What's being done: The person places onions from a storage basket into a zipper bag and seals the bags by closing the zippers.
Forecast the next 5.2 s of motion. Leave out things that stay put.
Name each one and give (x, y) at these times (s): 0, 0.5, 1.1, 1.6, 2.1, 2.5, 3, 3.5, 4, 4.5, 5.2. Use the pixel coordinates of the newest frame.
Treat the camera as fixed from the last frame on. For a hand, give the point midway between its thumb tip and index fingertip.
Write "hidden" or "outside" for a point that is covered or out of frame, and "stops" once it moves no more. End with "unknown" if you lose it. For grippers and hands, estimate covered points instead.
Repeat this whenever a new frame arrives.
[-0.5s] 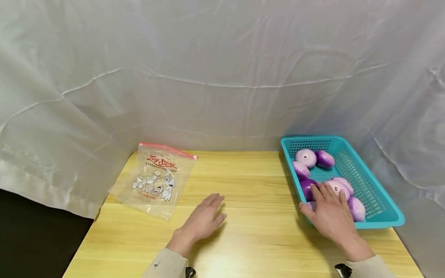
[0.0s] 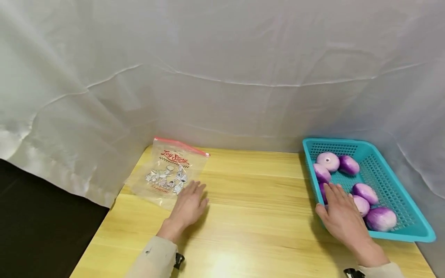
clear printed zipper bag: (168, 175) (169, 174) (196, 175) (215, 192) (213, 196) (213, 197) (211, 195) (206, 192) (209, 188) (213, 187) (218, 189)
left hand: (207, 191) (183, 177) (205, 188) (211, 211) (202, 205) (222, 196) (247, 199) (240, 193) (226, 178) (223, 176) (227, 177)
right hand: (322, 193) (318, 191) (317, 190) (317, 190) (315, 189) (315, 190) (314, 190) (314, 190) (314, 190) (311, 191) (255, 189)

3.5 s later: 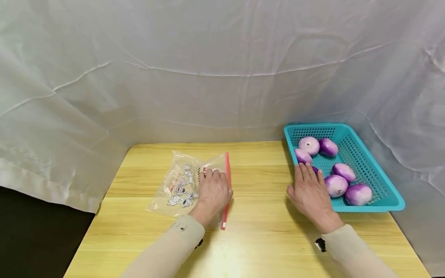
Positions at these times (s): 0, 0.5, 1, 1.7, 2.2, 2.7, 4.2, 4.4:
clear printed zipper bag: (193, 188) (194, 182) (197, 181) (203, 183) (213, 194) (215, 188) (225, 193) (225, 193)
left hand: (226, 185) (209, 171) (205, 169) (209, 170) (209, 178) (199, 170) (215, 180) (215, 181)
right hand: (295, 175) (295, 175) (292, 176) (238, 179) (240, 177) (253, 179) (258, 178) (258, 179)

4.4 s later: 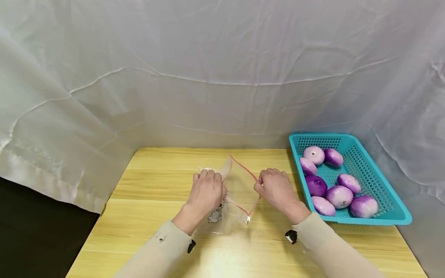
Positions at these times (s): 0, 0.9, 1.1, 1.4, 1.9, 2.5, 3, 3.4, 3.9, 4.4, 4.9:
clear printed zipper bag: (229, 198) (227, 196) (225, 194) (224, 194) (222, 193) (215, 193) stops
right hand: (262, 185) (265, 183) (269, 182) (280, 181) (300, 180) (310, 180) (318, 180) (330, 177) (339, 178) (348, 172) (350, 174)

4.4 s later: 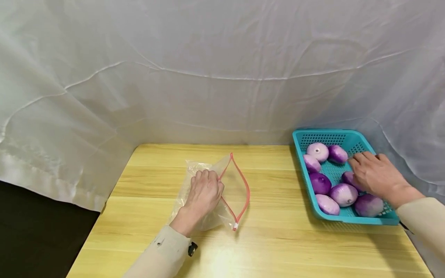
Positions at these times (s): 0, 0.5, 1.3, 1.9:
purple onion: (352, 181) (352, 181) (352, 176) (351, 172)

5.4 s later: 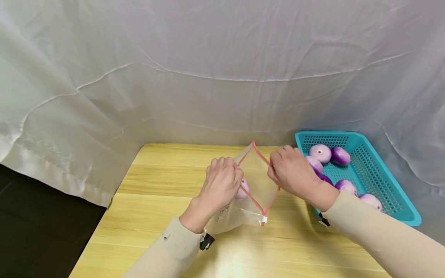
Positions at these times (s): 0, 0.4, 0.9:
clear printed zipper bag: (243, 195) (256, 196) (253, 199)
purple onion: (241, 188) (251, 192) (251, 193)
left hand: (237, 172) (232, 191) (230, 178)
right hand: (276, 165) (279, 163) (268, 161)

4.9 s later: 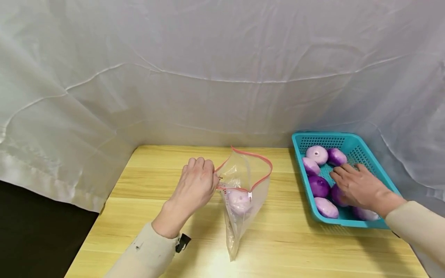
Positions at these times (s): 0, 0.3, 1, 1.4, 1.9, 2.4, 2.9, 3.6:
purple onion: (341, 195) (340, 195) (340, 186) (338, 184) (349, 179) (349, 179) (349, 179) (339, 167)
right hand: (336, 184) (333, 191) (344, 187) (337, 184) (349, 182) (348, 178) (346, 174) (338, 168)

